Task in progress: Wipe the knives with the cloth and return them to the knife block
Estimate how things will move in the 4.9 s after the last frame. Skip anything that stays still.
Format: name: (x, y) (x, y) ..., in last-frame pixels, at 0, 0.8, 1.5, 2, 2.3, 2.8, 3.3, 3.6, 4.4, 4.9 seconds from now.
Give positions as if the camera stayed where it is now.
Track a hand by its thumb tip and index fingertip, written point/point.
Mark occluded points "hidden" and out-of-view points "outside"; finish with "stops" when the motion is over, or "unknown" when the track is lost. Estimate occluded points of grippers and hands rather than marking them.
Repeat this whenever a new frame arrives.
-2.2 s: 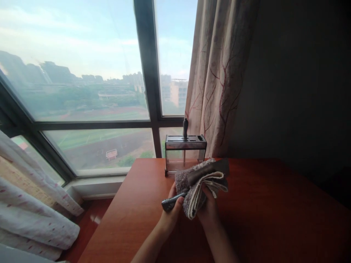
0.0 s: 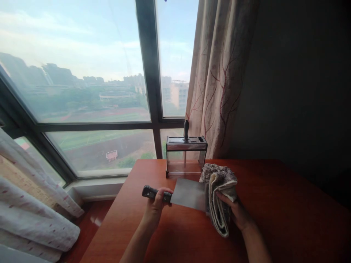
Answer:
steel cleaver with black handle: (182, 195) (187, 212) (177, 200) (180, 206) (176, 201) (181, 206) (175, 205) (171, 198) (176, 209) (170, 200)
folded gray-brown cloth: (219, 196) (195, 198) (212, 205) (198, 201) (207, 205) (205, 207) (195, 202) (211, 210) (190, 202) (210, 216)
left hand: (163, 188)/(169, 193) (169, 191)/(173, 198) (156, 185)/(163, 192) (159, 187)/(166, 195) (154, 185)/(161, 192) (159, 187)/(168, 196) (156, 185)/(162, 193) (150, 184)/(156, 191) (156, 186)/(162, 193) (148, 184)/(154, 191)
right hand: (217, 193)/(214, 187) (188, 201)/(182, 193) (202, 208)/(194, 196) (188, 202)/(184, 193) (197, 208)/(190, 195) (201, 212)/(195, 202) (187, 204)/(182, 191) (203, 213)/(193, 198) (181, 204)/(177, 193) (199, 215)/(193, 204)

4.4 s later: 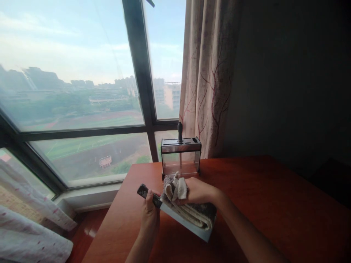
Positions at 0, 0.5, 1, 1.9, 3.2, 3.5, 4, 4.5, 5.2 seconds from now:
steel cleaver with black handle: (173, 212) (167, 203) (169, 204) (168, 204) (181, 185) (185, 184) (188, 184) (191, 185) (183, 184)
folded gray-brown cloth: (188, 203) (207, 215) (211, 218) (198, 212) (215, 187) (206, 188) (191, 189) (220, 180) (214, 183)
left hand: (152, 190)/(159, 197) (145, 189)/(151, 196) (147, 189)/(153, 196) (147, 190)/(153, 196) (160, 190)/(165, 191) (166, 192)/(170, 185) (175, 196)/(175, 193) (170, 194)/(177, 195) (163, 191)/(170, 191)
right hand: (178, 206)/(174, 195) (196, 215)/(190, 205) (204, 221)/(196, 210) (189, 212)/(184, 198) (224, 182)/(214, 177) (213, 184)/(205, 181) (195, 185)/(187, 183) (224, 175)/(220, 169) (219, 182)/(215, 176)

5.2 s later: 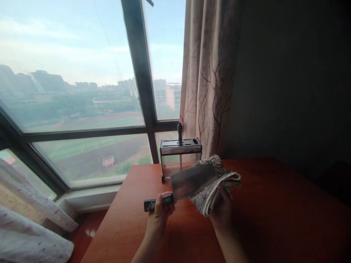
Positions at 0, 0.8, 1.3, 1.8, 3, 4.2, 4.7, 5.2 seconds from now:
steel cleaver with black handle: (183, 187) (193, 187) (195, 186) (192, 187) (167, 178) (176, 184) (170, 187) (167, 189)
folded gray-brown cloth: (215, 187) (205, 190) (194, 193) (192, 194) (158, 188) hidden hidden (161, 200)
left hand: (162, 195)/(168, 194) (176, 202)/(178, 192) (180, 204)/(182, 194) (184, 198)/(180, 192) (147, 183)/(154, 177) unknown
right hand: (220, 186)/(216, 180) (209, 187)/(204, 183) (197, 190)/(193, 187) (197, 193)/(194, 189) (188, 204)/(181, 194) (191, 204)/(191, 199) (181, 206)/(181, 217) (173, 221)/(170, 227)

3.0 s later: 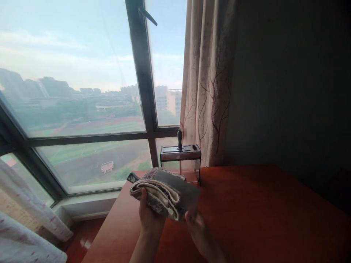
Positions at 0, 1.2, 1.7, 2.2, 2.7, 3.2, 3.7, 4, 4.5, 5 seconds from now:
steel cleaver with black handle: (167, 184) (176, 191) (169, 193) (166, 196) (165, 209) (169, 214) (168, 210) (165, 212) (165, 213) (165, 209)
folded gray-brown cloth: (158, 194) hidden hidden (160, 207) (155, 204) (157, 203) (158, 202) (154, 202) (152, 204) (145, 202)
right hand: (187, 212)/(180, 201) (190, 212)/(191, 207) (180, 213)/(180, 226) (172, 229)/(169, 236) (171, 233)/(168, 238) (177, 233)/(176, 240) (176, 229)/(172, 228) (173, 232)/(167, 219) (172, 235)/(170, 239) (177, 227)/(173, 234)

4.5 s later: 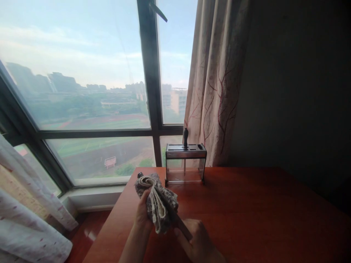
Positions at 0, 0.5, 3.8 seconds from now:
steel cleaver with black handle: (169, 210) (170, 206) (175, 197)
folded gray-brown cloth: (156, 200) (149, 198) (149, 197)
left hand: (155, 190)/(157, 188) (147, 189)/(149, 186) (147, 189)/(144, 187)
right hand: (176, 231)/(173, 235) (181, 224)/(177, 231) (201, 201)/(203, 216)

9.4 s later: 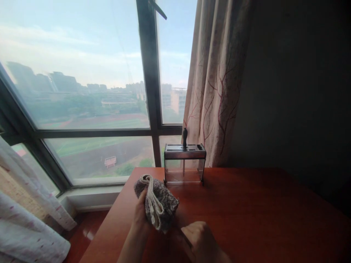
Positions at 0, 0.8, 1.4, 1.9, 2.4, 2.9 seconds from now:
steel cleaver with black handle: (170, 221) (171, 204) (165, 205) (170, 196) (169, 188) (167, 191)
folded gray-brown cloth: (157, 202) (150, 199) (138, 198) (160, 201) (166, 207) (163, 203)
left hand: (152, 188)/(158, 184) (149, 189)/(154, 185) (134, 190)/(138, 180) (158, 191)/(163, 188) (163, 194)/(167, 192) (161, 192)/(165, 191)
right hand: (179, 236)/(184, 244) (184, 221)/(181, 236) (189, 215)/(195, 237) (188, 216)/(190, 244) (186, 218)/(183, 246) (184, 223)/(182, 248)

